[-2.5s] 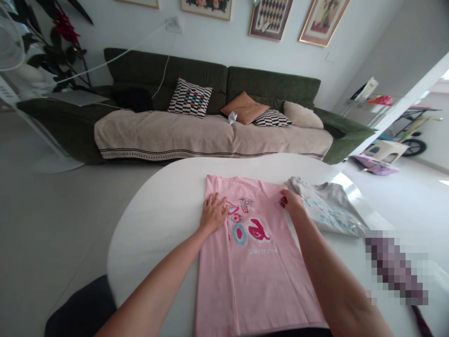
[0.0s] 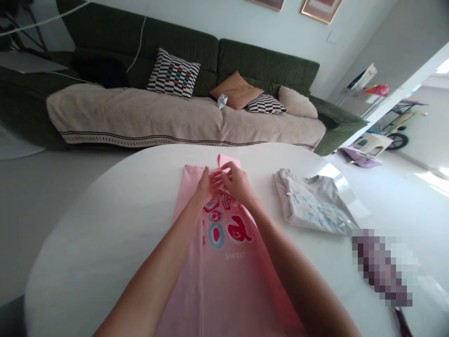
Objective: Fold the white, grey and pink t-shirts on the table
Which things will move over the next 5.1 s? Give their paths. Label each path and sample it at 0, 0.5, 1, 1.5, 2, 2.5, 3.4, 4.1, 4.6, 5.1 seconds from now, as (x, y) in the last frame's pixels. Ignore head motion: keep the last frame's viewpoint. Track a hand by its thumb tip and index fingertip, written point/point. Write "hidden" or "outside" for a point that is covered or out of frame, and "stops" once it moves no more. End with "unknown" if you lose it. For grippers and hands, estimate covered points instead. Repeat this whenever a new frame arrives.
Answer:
pink t-shirt: (224, 245) (213, 250) (210, 253) (208, 252) (208, 252) (207, 251) (215, 234) (214, 235) (213, 233) (212, 241)
right hand: (226, 177)/(222, 170) (262, 327)/(266, 326) (230, 335)/(228, 333) (230, 311)/(229, 275) (228, 309)/(228, 275) (228, 307)/(228, 274) (225, 177)/(234, 171) (237, 171)/(233, 171) (234, 166)/(234, 163) (225, 185)/(230, 175)

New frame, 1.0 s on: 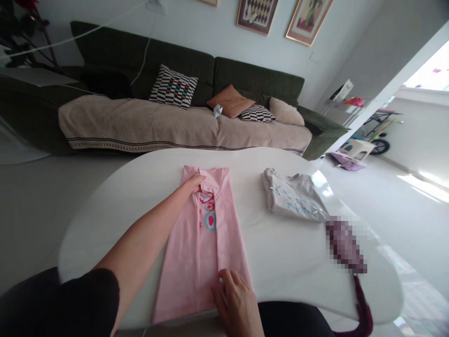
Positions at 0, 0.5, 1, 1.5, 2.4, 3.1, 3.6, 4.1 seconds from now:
pink t-shirt: (206, 232) (204, 232) (204, 233) (203, 231) (210, 223) (209, 225) (209, 222) (208, 228)
left hand: (210, 178)/(211, 173) (210, 180)/(207, 173) (205, 177)/(207, 172) (222, 183)/(221, 172) (222, 188)/(215, 173) unknown
right hand: (220, 284)/(218, 285) (221, 272)/(220, 246) (219, 271)/(220, 246) (219, 271)/(219, 246) (219, 175)/(227, 170) (230, 170)/(226, 171) (226, 165)/(227, 163) (218, 181)/(223, 173)

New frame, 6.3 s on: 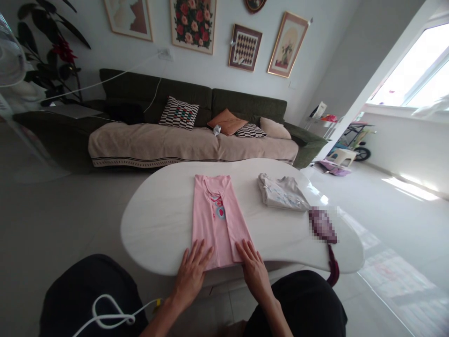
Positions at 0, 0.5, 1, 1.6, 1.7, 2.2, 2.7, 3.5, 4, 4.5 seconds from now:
pink t-shirt: (217, 217) (219, 226) (219, 228) (220, 231) (220, 231) (220, 230) (222, 218) (224, 224) (225, 226) (221, 238)
left hand: (195, 270)/(214, 249) (190, 283)/(215, 263) unknown

